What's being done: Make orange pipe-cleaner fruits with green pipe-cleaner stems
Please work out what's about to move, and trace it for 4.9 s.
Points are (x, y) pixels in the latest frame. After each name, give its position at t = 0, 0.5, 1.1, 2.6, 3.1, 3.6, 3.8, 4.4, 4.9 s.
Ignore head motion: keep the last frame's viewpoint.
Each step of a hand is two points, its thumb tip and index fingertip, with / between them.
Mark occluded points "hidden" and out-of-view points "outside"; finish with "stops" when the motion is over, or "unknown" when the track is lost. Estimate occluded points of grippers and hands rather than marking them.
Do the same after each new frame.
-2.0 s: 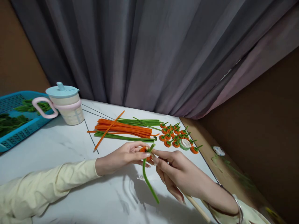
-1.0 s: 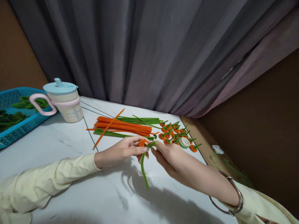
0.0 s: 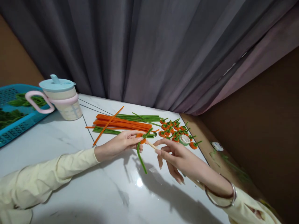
orange pipe-cleaner fruit with green stem: (142, 139) (145, 154) (143, 161) (148, 155) (147, 156) (147, 155) (147, 155) (148, 159) (150, 152)
left hand: (145, 138)/(150, 138) (148, 155)/(155, 155) (147, 159)/(145, 161) (148, 154)/(154, 155) (148, 156)/(153, 154) (154, 160)/(154, 156) (154, 159)/(154, 156) (151, 164)/(152, 162) (150, 156)/(145, 160)
right hand: (155, 149)/(152, 149) (154, 156)/(154, 155) (148, 158)/(146, 160) (155, 157)/(149, 154) (158, 155)/(149, 158) (158, 156)/(149, 159) (158, 155)/(151, 157) (155, 163)/(155, 167) (151, 153)/(153, 160)

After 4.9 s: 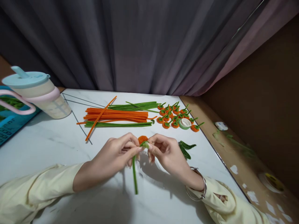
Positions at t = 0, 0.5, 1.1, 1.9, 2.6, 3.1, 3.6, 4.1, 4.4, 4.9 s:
orange pipe-cleaner fruit with green stem: (143, 142) (147, 137) (148, 143) (146, 145) (149, 146) (148, 143) stops
left hand: (143, 147)/(138, 151) (144, 142)/(143, 144) (148, 141)/(149, 142) (151, 137)/(150, 140) (146, 145)/(154, 141) (149, 138)/(150, 131) (150, 135)/(151, 145) (149, 135)/(152, 138) (149, 135)/(151, 142) (148, 136)/(152, 144)
right hand: (144, 144)/(147, 150) (150, 139)/(150, 145) (151, 141)/(155, 150) (156, 149)/(154, 153) (154, 142)/(159, 154) (158, 139)/(162, 151) (160, 144)/(155, 149) (150, 139)/(150, 138) (151, 138)/(153, 141) (152, 140)/(150, 144)

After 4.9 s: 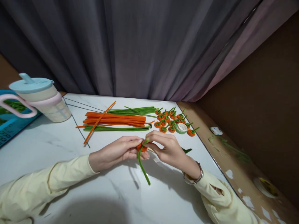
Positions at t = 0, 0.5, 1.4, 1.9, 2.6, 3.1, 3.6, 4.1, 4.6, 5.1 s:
orange pipe-cleaner fruit with green stem: (142, 147) (143, 149) (143, 159) (141, 161) (143, 162) (142, 162) (142, 160) (143, 160) stops
left hand: (144, 139)/(148, 147) (145, 144)/(150, 149) (144, 157)/(143, 156) (144, 154)/(141, 157) (146, 156)/(149, 157) (145, 158)/(145, 161) (143, 154)/(147, 156) (142, 157)/(143, 156) (143, 162)/(145, 161) (142, 162)/(145, 160)
right hand: (147, 143)/(145, 147) (147, 143)/(145, 148) (150, 163)/(149, 168) (147, 164)/(148, 171) (157, 169)/(149, 172) (156, 164)/(149, 164) (156, 162)/(148, 161) (158, 163)/(147, 161) (149, 164)/(147, 167) (149, 163)/(147, 165)

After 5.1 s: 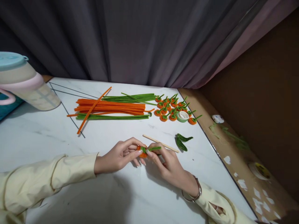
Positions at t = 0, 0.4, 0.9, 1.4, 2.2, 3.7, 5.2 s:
orange pipe-cleaner fruit with green stem: (143, 152) (143, 151) (143, 149) (140, 136) (135, 126) (139, 134) (139, 130)
thin wooden stick: (161, 144) (161, 144) (161, 144) (152, 131) (162, 156) (164, 158) (164, 155)
left hand: (143, 152)/(145, 150) (142, 151)/(143, 150) (144, 148)/(143, 148) (140, 135)/(138, 134) (130, 135)/(139, 135) (136, 137)/(141, 134) (142, 133)/(148, 124)
right hand: (150, 153)/(148, 155) (157, 152)/(148, 153) (161, 147)/(149, 147) (156, 138)/(152, 139) (142, 133)/(133, 127) (141, 140)/(133, 133) (149, 140)/(146, 155)

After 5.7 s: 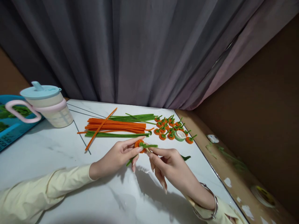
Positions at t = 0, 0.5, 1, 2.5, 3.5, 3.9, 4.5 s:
orange pipe-cleaner fruit with green stem: (141, 146) (138, 141) (141, 157) (141, 162) (141, 165) (141, 163) (143, 164)
thin wooden stick: (161, 169) (156, 155) hidden hidden hidden hidden hidden
left hand: (143, 147)/(146, 136) (139, 139)/(138, 135) (142, 153)/(142, 150) (144, 158)/(143, 157) (143, 160)/(141, 160) (145, 160)/(139, 161) (143, 159)/(143, 160)
right hand: (146, 153)/(153, 169) (155, 156)/(152, 159) (156, 159)/(147, 157) (146, 161)/(149, 165) (153, 176)/(145, 168) (155, 167)/(148, 171) (149, 161)/(152, 173)

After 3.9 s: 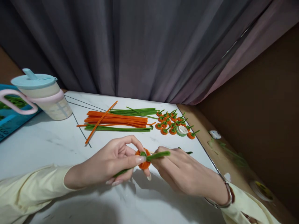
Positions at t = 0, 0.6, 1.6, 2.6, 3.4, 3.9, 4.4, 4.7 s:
orange pipe-cleaner fruit with green stem: (144, 159) (146, 160) (143, 152) (146, 150) (148, 149) (150, 155) (151, 156) (151, 163)
left hand: (149, 156)/(142, 156) (147, 155)/(146, 156) (143, 166)/(140, 174) (141, 146)/(142, 149) (146, 146)/(154, 143) (149, 148)/(147, 144) (149, 152)/(150, 146) (154, 154)/(150, 148)
right hand: (159, 164)/(151, 167) (153, 157)/(156, 170) (151, 155)/(153, 167) (149, 149)/(153, 159) (153, 147)/(162, 157) (160, 152)/(156, 154) (161, 154)/(157, 158) (161, 158)/(155, 159)

